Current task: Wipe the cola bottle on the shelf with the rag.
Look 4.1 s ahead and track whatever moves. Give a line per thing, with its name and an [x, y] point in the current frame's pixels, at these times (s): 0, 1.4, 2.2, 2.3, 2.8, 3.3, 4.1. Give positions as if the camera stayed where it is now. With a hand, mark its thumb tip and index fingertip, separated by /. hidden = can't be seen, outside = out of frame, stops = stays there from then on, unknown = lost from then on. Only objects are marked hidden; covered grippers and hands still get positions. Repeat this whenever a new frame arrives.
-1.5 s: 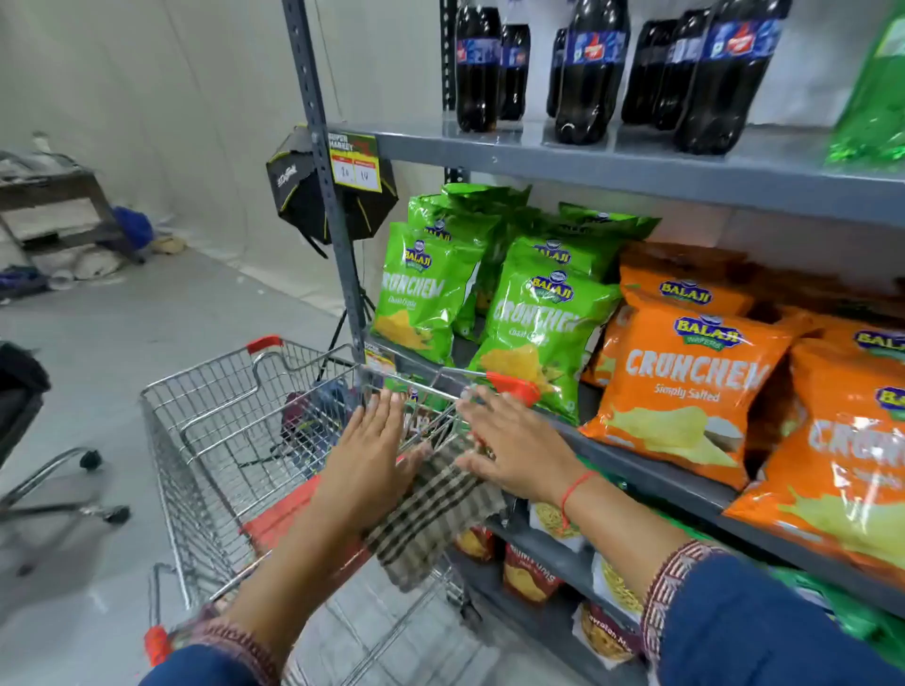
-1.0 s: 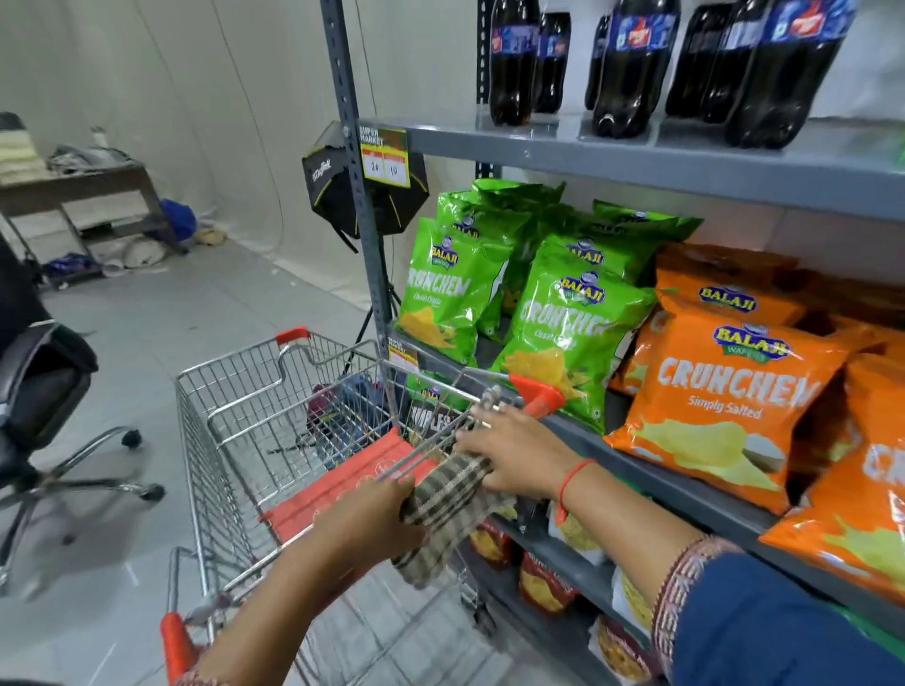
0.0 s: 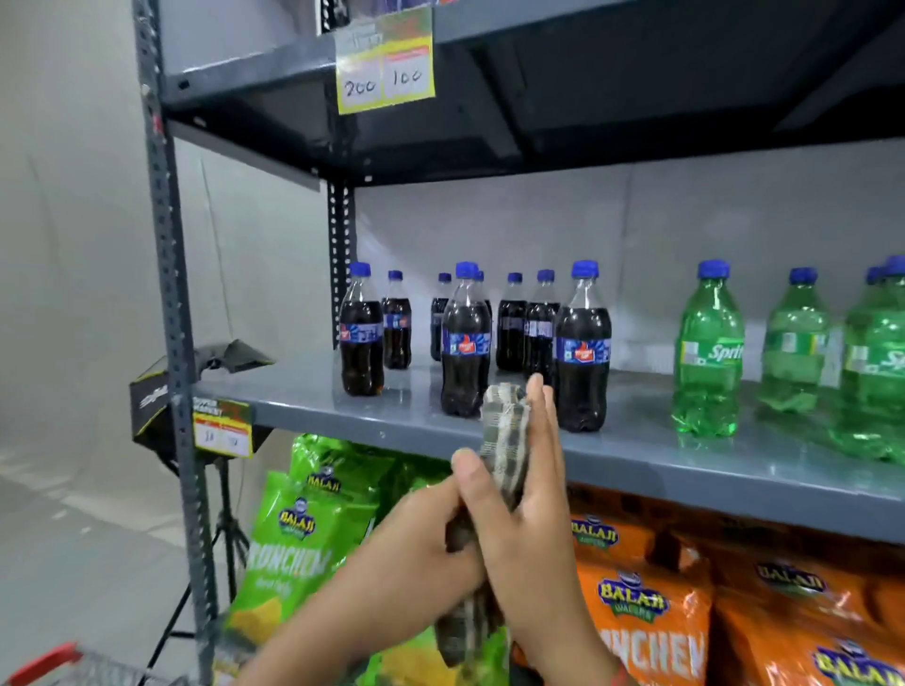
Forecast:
checkered cloth rag: [488, 495] [463, 372] [460, 380] [465, 381] [461, 374] [556, 356] [574, 397]
left hand: [496, 549]/[532, 524] [480, 259]/[500, 270] [481, 258]/[500, 272] [482, 258]/[500, 272] [478, 258]/[497, 271] [553, 181]/[555, 158] [594, 261]/[616, 254]
right hand: [452, 448]/[519, 362] [439, 388]/[419, 370] [443, 374]/[419, 353] [445, 371]/[419, 351] [454, 383]/[431, 379] [554, 343]/[536, 343] [584, 378]/[544, 347]

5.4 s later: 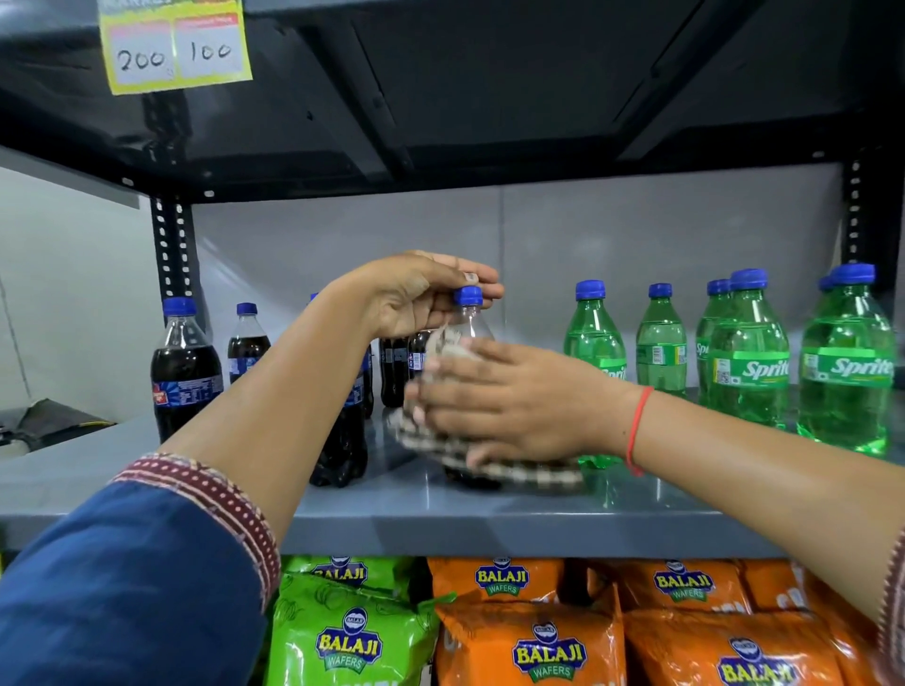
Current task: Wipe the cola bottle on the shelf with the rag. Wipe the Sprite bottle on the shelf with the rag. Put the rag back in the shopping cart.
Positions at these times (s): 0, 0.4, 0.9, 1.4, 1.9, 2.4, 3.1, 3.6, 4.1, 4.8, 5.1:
checkered cloth rag: [467, 431] [462, 449] [629, 363] [586, 440] [592, 427] [593, 405] [684, 406] [710, 443] outside outside outside
left hand: [475, 284]/[498, 282] [472, 282]/[496, 277] [603, 169]/[597, 161] [606, 281]/[619, 287] [607, 279]/[624, 289] [608, 281]/[623, 291] [596, 314]/[650, 307] [627, 414]/[644, 375] [717, 559]/[768, 565] outside outside
right hand: [461, 435]/[427, 386] [527, 446]/[452, 430] [690, 354]/[617, 344] [597, 438]/[554, 405] [600, 391]/[554, 368] [604, 385]/[569, 358] [672, 379]/[655, 336] [693, 401]/[704, 355] [763, 625]/[732, 565] outside outside

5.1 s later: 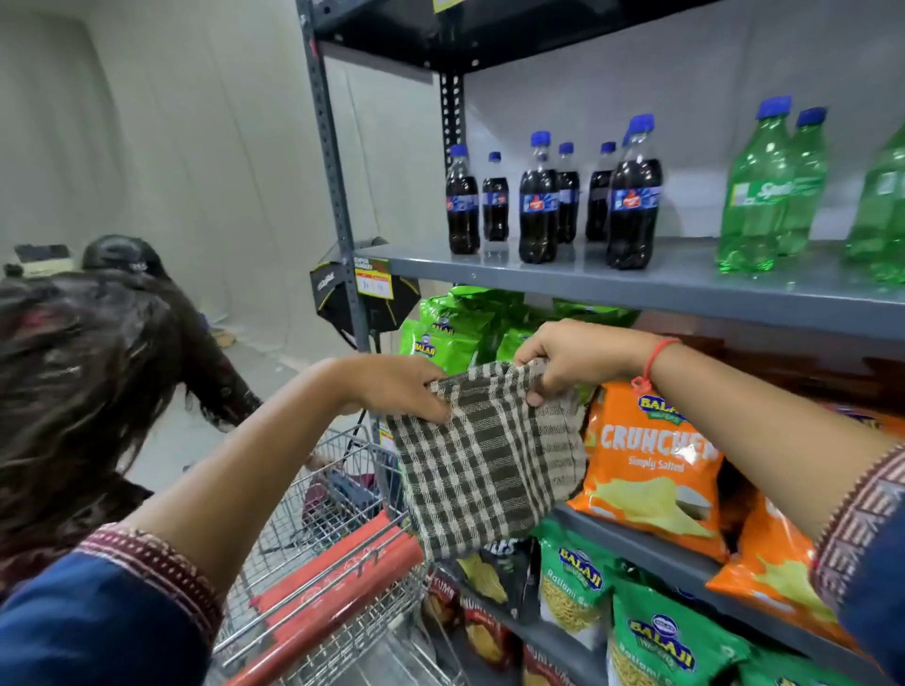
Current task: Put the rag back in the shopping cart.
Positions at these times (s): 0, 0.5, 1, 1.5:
checkered cloth rag: [485, 455] [405, 551] [404, 572] [419, 578]
left hand: [451, 417]/[450, 412] [354, 528]/[355, 534] [348, 569]/[358, 567] [386, 606]/[364, 594]
right hand: [533, 406]/[522, 399] [449, 472]/[436, 488] [434, 491]/[422, 507] [448, 540]/[439, 521]

